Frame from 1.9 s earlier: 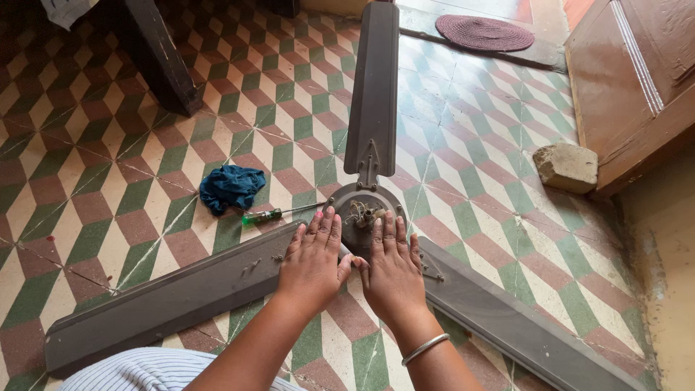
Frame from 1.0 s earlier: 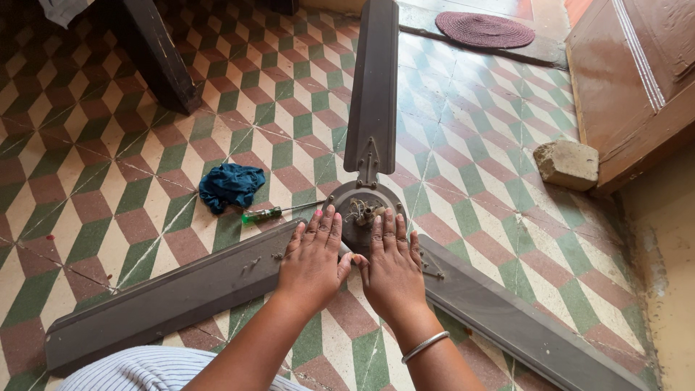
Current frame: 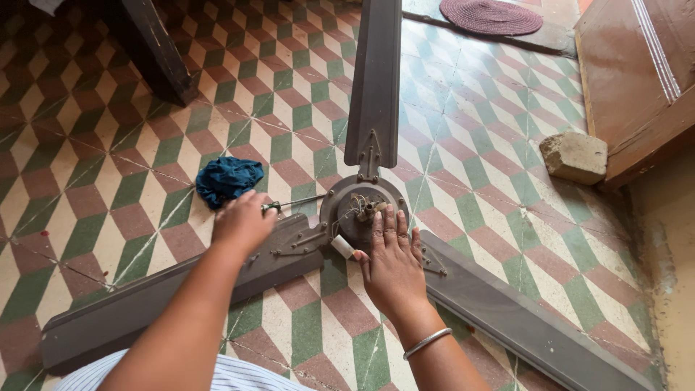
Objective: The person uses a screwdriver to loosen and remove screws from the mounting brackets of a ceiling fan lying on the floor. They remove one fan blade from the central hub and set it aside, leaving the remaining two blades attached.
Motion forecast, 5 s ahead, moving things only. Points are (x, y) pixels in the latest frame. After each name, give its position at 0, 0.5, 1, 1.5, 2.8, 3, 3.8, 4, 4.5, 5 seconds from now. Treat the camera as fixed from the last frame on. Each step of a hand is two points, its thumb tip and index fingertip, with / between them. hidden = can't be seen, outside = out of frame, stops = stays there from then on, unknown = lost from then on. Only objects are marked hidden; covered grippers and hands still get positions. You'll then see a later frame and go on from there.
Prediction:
green-handled screwdriver: (278, 205) (275, 206) (273, 203) (266, 187) (297, 230) (298, 221) (299, 214) (306, 212) (316, 201) (334, 207)
left hand: (271, 211)/(263, 196) (256, 216)/(255, 209) (245, 216)/(248, 205) (254, 199)/(246, 187) (305, 215)/(286, 214) (305, 213)/(289, 211) (313, 210)/(296, 191) (318, 211)/(295, 187) (328, 199)/(305, 185) (344, 213)/(329, 194)
right hand: (357, 249)/(381, 214) (354, 245)/(377, 210) (353, 244)/(376, 210) (348, 255)/(369, 216) (351, 276)/(358, 258) (342, 271)/(356, 246) (366, 252)/(368, 235) (374, 258)/(364, 236) stops

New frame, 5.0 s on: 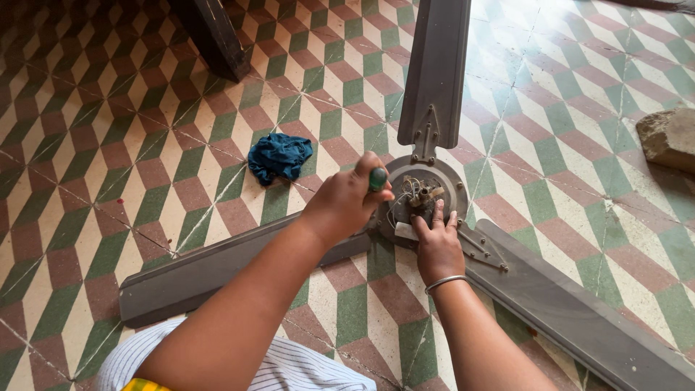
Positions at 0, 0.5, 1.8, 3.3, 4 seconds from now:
green-handled screwdriver: (377, 186) (371, 187) (364, 184) (329, 170) (330, 167)
left hand: (391, 191)/(376, 171) (388, 187)/(370, 174) (393, 167)/(374, 189) (343, 143)/(337, 174) (339, 137)/(337, 166)
right hand: (422, 239)/(415, 219) (423, 241)/(411, 211) (415, 243)/(464, 189) (415, 247)/(455, 193) (417, 247)/(455, 194)

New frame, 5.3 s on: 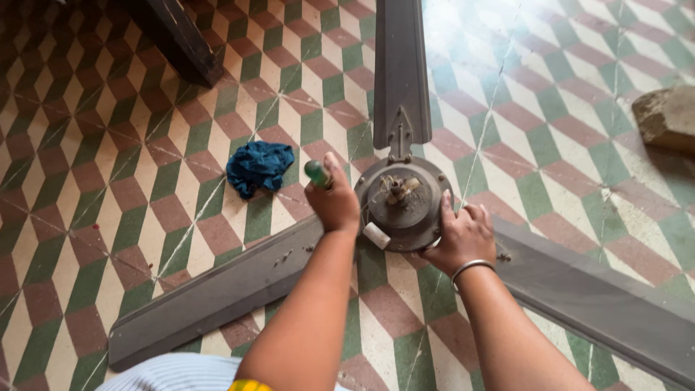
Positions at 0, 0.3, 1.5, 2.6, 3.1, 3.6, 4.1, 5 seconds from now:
green-handled screwdriver: (328, 187) (316, 200) (318, 188) (342, 190) (327, 193) (331, 202) (338, 194) (335, 197)
left hand: (328, 158)/(344, 178) (323, 172)/(330, 199) (335, 172)/(323, 172) (326, 183)/(318, 180) (328, 206)/(314, 190) (327, 211)/(316, 199) (331, 201)/(323, 187) (325, 205)/(311, 194)

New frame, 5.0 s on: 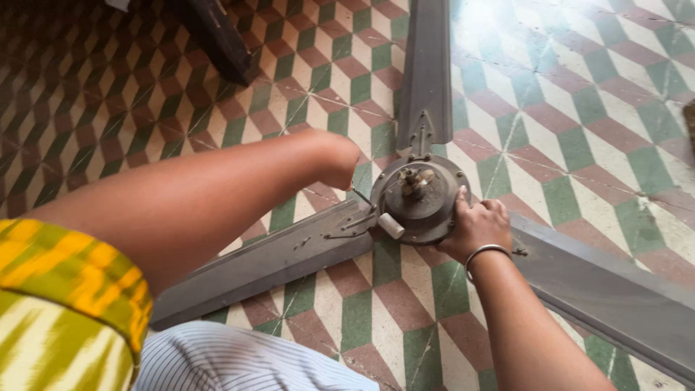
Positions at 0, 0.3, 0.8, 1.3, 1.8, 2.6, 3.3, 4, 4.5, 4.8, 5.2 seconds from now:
green-handled screwdriver: (350, 185) (363, 178) (337, 185) (339, 184) (344, 185) (298, 216) (358, 197) (372, 186) (427, 168) (428, 174) (444, 197)
three-blade ceiling fan: (420, 198) (421, 195) (416, 198) (418, 195) (416, 197) (408, 196) (405, 190) (435, 192) (445, 195) (445, 195) (440, 200)
left hand: (338, 192)/(327, 181) (356, 176)/(353, 162) (334, 195)/(321, 179) (333, 198)/(318, 183) (330, 189)/(320, 181) (308, 223)/(302, 229) (387, 221)/(363, 222) (369, 193)/(358, 188) (420, 185)/(430, 169) (419, 188)/(429, 171) (431, 206)/(423, 189)
right hand: (429, 249)/(465, 186) (429, 244)/(466, 184) (423, 240)/(462, 186) (427, 239)/(463, 181) (425, 244)/(458, 183) (428, 249)/(461, 188) (438, 258)/(469, 172) (526, 294)/(564, 206) (523, 290)/(548, 219) (523, 291)/(543, 219) (515, 299)/(536, 229)

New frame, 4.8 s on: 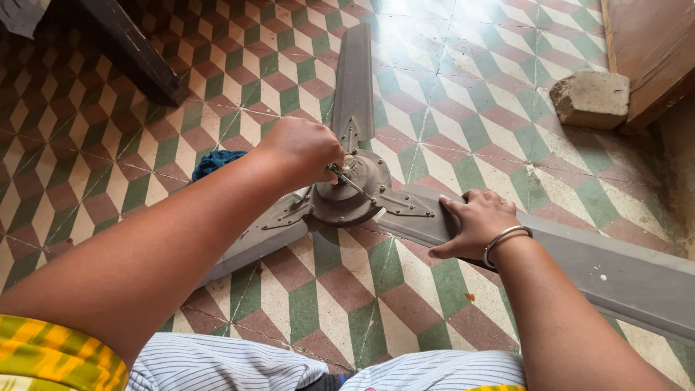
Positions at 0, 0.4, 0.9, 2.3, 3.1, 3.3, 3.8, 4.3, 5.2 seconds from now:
green-handled screwdriver: (336, 171) (352, 189) (361, 207) (368, 216) (371, 213) (372, 214) (369, 217) (359, 227) (370, 217)
left hand: (329, 184)/(336, 168) (342, 198)/(333, 184) (337, 201)/(333, 204) (338, 223)/(340, 225) (338, 218)/(340, 221) (341, 219)/(342, 222) (347, 231)/(345, 230) (331, 243)/(332, 240) (339, 231)/(340, 230)
right hand: (433, 262)/(444, 199) (430, 271)/(441, 208) (429, 288)/(439, 228) (425, 288)/(436, 229) (422, 286)/(435, 229) (423, 286)/(435, 228) (422, 286)/(435, 230) (415, 266)/(450, 229) (411, 264)/(450, 226)

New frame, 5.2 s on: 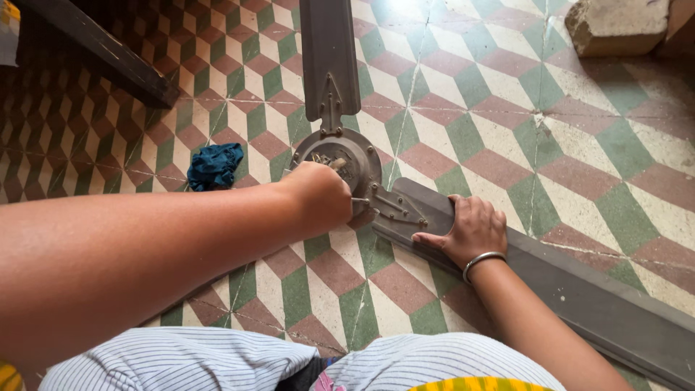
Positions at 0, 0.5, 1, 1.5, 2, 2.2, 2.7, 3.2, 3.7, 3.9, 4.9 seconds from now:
green-handled screwdriver: (352, 199) (345, 208) (348, 206) (315, 203) (324, 201) (323, 202) (328, 203) (334, 203) (356, 198) (356, 200) (358, 206)
left hand: (318, 217)/(322, 216) (318, 238)/(320, 234) (322, 233)/(324, 235) (293, 205)/(300, 203) (308, 213)/(301, 216) (324, 210)/(301, 216) (327, 208)/(306, 214) (331, 208)/(312, 213) (339, 216)/(334, 217) (338, 226)/(337, 227) (337, 257)/(337, 254)

